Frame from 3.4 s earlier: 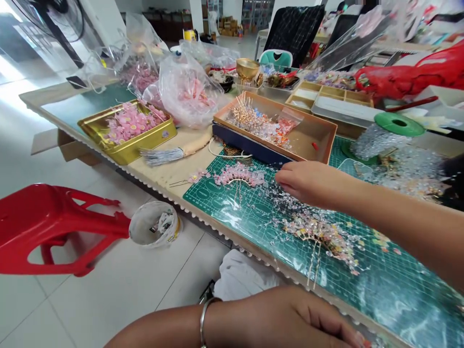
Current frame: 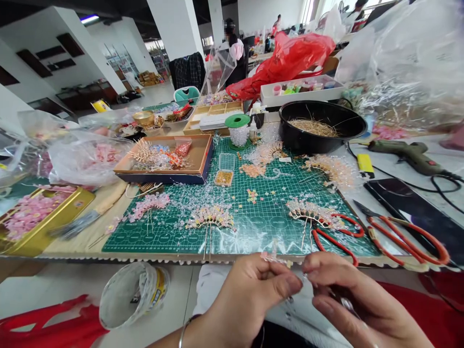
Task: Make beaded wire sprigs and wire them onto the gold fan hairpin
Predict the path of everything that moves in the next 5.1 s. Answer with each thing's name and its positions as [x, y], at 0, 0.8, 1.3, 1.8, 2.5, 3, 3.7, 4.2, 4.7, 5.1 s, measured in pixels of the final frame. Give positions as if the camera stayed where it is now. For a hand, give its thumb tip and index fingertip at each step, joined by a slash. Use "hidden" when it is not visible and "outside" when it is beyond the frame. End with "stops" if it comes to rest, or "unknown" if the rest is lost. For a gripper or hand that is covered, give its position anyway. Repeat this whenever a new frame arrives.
pink and yellow beaded wire sprig: [273, 256] [268, 262] [269, 263] [268, 263] [274, 279] [281, 297] [261, 263] [264, 265] [269, 264] [268, 264]
clear bead strand: [308, 285] [310, 302] [318, 303] [314, 302] [313, 287] [307, 294] [299, 306] [304, 315] [290, 299] [298, 324]
left hand: [313, 284]/[296, 298] [281, 277]/[277, 290] [278, 274]/[272, 284] [272, 269]/[269, 283] [274, 281]/[269, 301] [272, 309]/[269, 324] [267, 277]/[258, 291] [269, 280]/[257, 293] [274, 281]/[268, 292] [274, 280]/[267, 291]
right hand: [313, 304]/[309, 287] [292, 278]/[301, 297] [299, 288]/[309, 300] [306, 289]/[320, 306] [333, 291]/[319, 283] unknown

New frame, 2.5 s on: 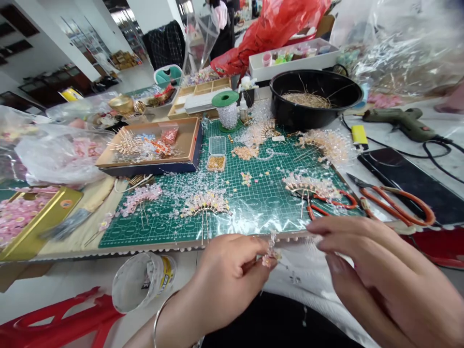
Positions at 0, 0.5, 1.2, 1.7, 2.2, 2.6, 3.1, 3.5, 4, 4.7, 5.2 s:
pink and yellow beaded wire sprig: [270, 255] [277, 271] [257, 242] [259, 244] [264, 242] [264, 242] [271, 247] [276, 250] [275, 247] [264, 244] [251, 233]
clear bead strand: [308, 259] [303, 267] [295, 278] [300, 286] [286, 272] [295, 295] [295, 287] [294, 288] [291, 280] [265, 281] [274, 304]
left hand: [270, 258]/[266, 276] [269, 283]/[266, 298] [263, 255]/[255, 268] [265, 257]/[253, 271] [270, 258]/[265, 269] [271, 257]/[264, 267] [266, 256]/[249, 273] [267, 259]/[258, 278] [273, 262]/[269, 276] [285, 262]/[275, 269] [256, 240]/[263, 252]

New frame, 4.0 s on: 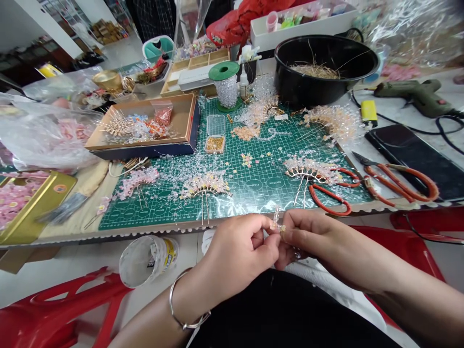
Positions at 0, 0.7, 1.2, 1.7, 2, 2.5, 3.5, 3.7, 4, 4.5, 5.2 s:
pink and yellow beaded wire sprig: [278, 225] [267, 222] [253, 211] [287, 248] [285, 245] [284, 251] [302, 274] [300, 271] [298, 270] [306, 274] hidden
clear bead strand: [294, 255] [267, 257] [276, 277] [277, 292] [281, 290] [296, 297] [277, 298] [272, 294] [274, 295] [287, 298] [286, 297]
left hand: [275, 239]/[271, 252] [289, 237]/[277, 245] [258, 218]/[265, 229] [286, 256]/[279, 274] [287, 254]/[276, 273] [288, 263]/[274, 282] [310, 281]/[293, 302] [304, 277]/[293, 298] [304, 278]/[292, 278] [290, 267]/[291, 270] [287, 227]/[289, 245]
right hand: [275, 231]/[284, 249] [295, 246]/[292, 255] [306, 251]/[309, 265] [303, 251]/[300, 263] [302, 249]/[302, 267] [290, 249]/[282, 245] [298, 271]/[321, 291] [298, 263]/[308, 284] [295, 266]/[307, 286] [297, 271]/[307, 285] [289, 251]/[304, 257]

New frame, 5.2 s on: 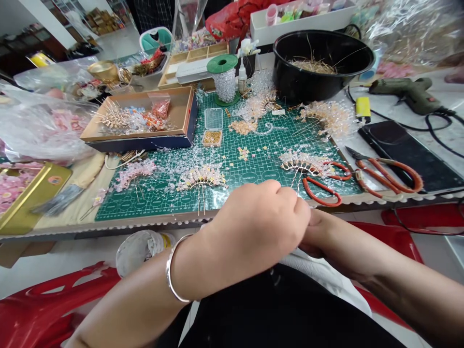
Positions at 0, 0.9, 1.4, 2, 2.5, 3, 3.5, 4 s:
pink and yellow beaded wire sprig: hidden [300, 230] [304, 261] [290, 211] [297, 215] [291, 212] [296, 209] [289, 216]
clear bead strand: [276, 276] [265, 235] [269, 273] hidden hidden [292, 226] [289, 230] [285, 234]
left hand: [278, 212]/[280, 230] [285, 218]/[268, 192] [266, 219]/[276, 211] [290, 248]/[296, 247] [271, 234]/[293, 214] [287, 246]/[291, 238] [278, 223]/[260, 228] [277, 210]/[281, 225]
right hand: [281, 236]/[295, 243] [300, 221]/[301, 245] [291, 249]/[296, 269] [291, 203]/[305, 228] [293, 204]/[293, 223] [296, 205]/[293, 218] [296, 196]/[297, 217] [284, 209]/[293, 233]

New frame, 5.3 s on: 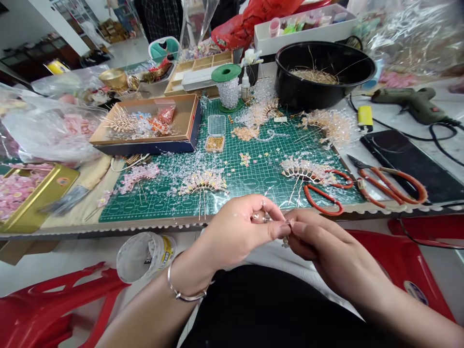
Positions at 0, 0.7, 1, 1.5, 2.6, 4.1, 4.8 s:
pink and yellow beaded wire sprig: [286, 232] [301, 234] [305, 242] [313, 250] [307, 281] hidden [371, 270]
clear bead strand: [261, 218] [284, 224] [290, 236] [282, 253] [302, 311] hidden [392, 293]
left hand: [299, 231]/[282, 229] [302, 237]/[270, 242] [300, 244]/[263, 242] [285, 234]/[266, 236] [289, 262]/[291, 271] [307, 260]/[308, 265] [308, 220]/[312, 229]
right hand: [288, 219]/[298, 248] [294, 213]/[290, 239] [291, 217]/[296, 245] [293, 230]/[312, 264] [297, 255]/[314, 278] [320, 273]/[292, 240] [367, 212]/[363, 237]

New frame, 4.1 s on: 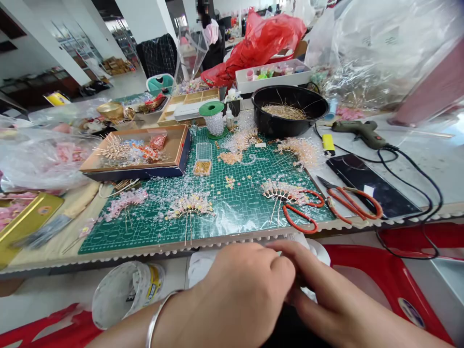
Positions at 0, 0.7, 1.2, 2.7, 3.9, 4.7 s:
pink and yellow beaded wire sprig: hidden [332, 286] hidden [357, 307] [295, 277] [296, 263]
clear bead strand: hidden [348, 308] [351, 310] [362, 342] [298, 307] [295, 298]
gold fan hairpin with pale beads: [283, 193] [283, 193] [283, 193] [293, 196] [266, 203] [273, 209]
left hand: [278, 281]/[281, 285] [279, 240]/[284, 249] [314, 225]/[317, 239] [300, 230]/[288, 213] [286, 247]/[261, 222] [288, 244]/[269, 229]
right hand: [288, 292]/[265, 262] [324, 231]/[327, 254] [320, 251]/[316, 270] [318, 232]/[327, 259] [295, 256]/[291, 257] [291, 244]/[292, 257]

